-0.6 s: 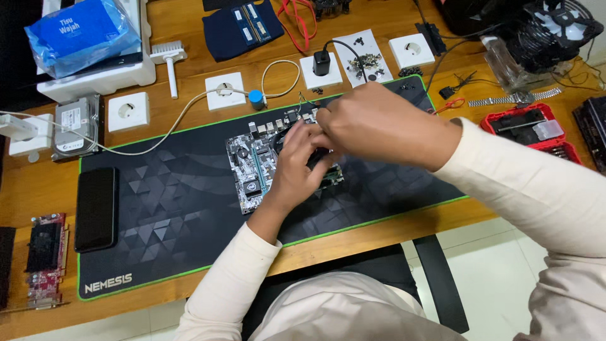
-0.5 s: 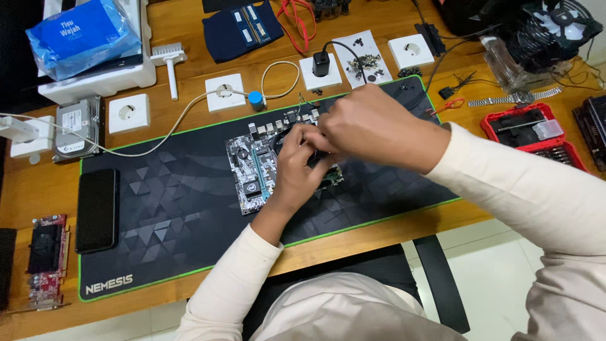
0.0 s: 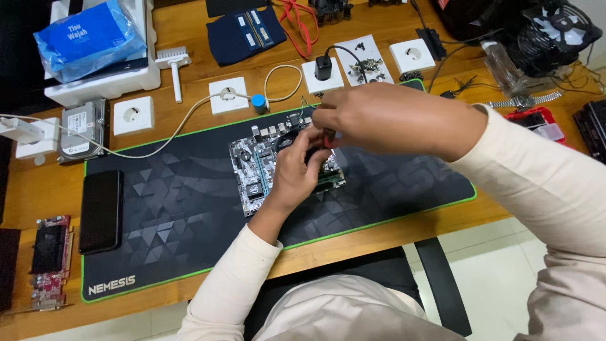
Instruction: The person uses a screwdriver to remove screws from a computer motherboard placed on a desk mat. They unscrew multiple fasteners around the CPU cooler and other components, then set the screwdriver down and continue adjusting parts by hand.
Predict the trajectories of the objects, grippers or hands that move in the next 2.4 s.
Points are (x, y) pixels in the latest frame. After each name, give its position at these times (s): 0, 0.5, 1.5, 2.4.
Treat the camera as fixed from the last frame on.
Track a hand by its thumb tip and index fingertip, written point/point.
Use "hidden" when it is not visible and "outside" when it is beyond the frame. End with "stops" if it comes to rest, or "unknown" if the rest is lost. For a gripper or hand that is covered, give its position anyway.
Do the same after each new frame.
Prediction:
left hand: (330, 149)/(328, 132) (344, 154)/(334, 150) (341, 152)/(332, 146) (329, 147)/(329, 151)
right hand: (342, 143)/(331, 127) (317, 134)/(348, 139) (316, 134)/(342, 133) (324, 138)/(337, 143)

